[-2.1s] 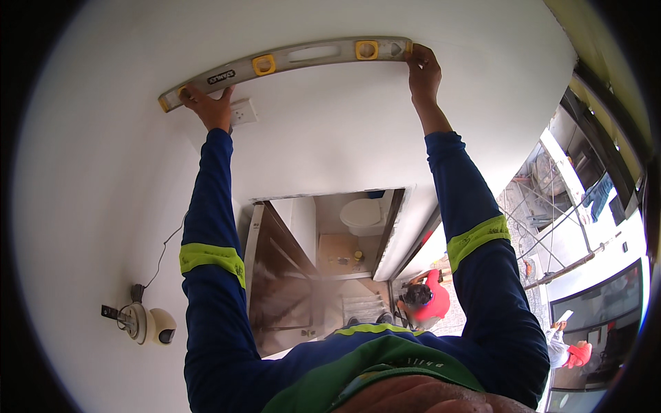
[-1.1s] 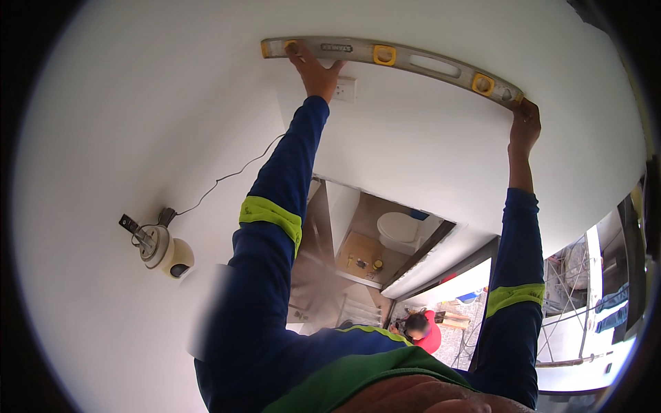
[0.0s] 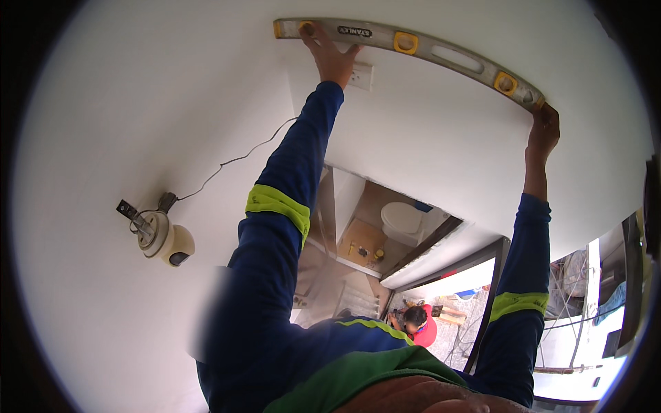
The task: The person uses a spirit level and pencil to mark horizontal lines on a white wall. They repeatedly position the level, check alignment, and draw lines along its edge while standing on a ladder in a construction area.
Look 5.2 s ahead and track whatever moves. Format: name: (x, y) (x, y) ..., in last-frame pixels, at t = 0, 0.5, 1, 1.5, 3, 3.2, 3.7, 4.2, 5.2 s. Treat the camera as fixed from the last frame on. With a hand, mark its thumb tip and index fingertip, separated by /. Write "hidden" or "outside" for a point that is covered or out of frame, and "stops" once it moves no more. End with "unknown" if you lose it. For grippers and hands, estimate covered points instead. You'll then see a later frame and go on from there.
left hand: (363, 46)/(311, 21) (366, 45)/(310, 21) (373, 46)/(310, 19) (374, 45)/(310, 18) (370, 47)/(310, 20) (368, 48)/(308, 16) (359, 45)/(304, 15) (347, 43)/(293, 19) (345, 44)/(294, 17)

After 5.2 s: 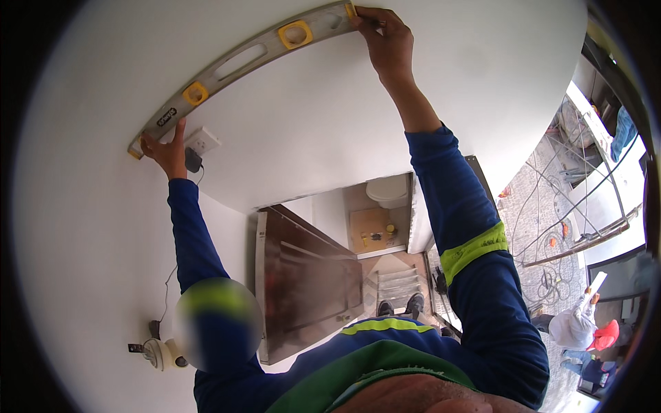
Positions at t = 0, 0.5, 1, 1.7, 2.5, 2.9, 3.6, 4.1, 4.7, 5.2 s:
silver and yellow spirit level: (210, 82) (213, 81) (221, 73) (222, 74) (222, 75) (224, 74) (227, 73) (251, 56) (223, 76) (215, 79)
left hand: (184, 120)/(141, 131) (194, 116)/(144, 130) (196, 108)/(147, 127) (205, 106)/(157, 118) stops
right hand: (359, 21)/(355, 11) (368, 16)/(371, 8) (382, 12)/(385, 4) (380, 12)/(385, 6) (379, 13)/(384, 7) (383, 13)/(387, 5) (387, 12)/(391, 6) (388, 12)/(393, 6) (386, 15)/(391, 8) (375, 15)/(372, 6)

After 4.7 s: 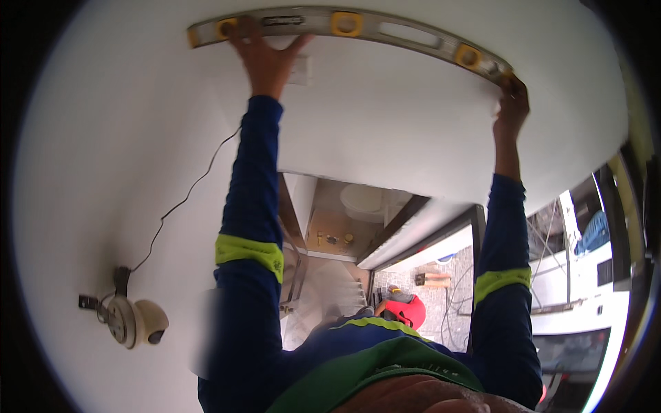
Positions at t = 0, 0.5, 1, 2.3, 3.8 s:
left hand: (316, 41)/(245, 16) (303, 37)/(238, 16) (312, 40)/(245, 16) (315, 33)/(244, 14) (304, 39)/(238, 17)

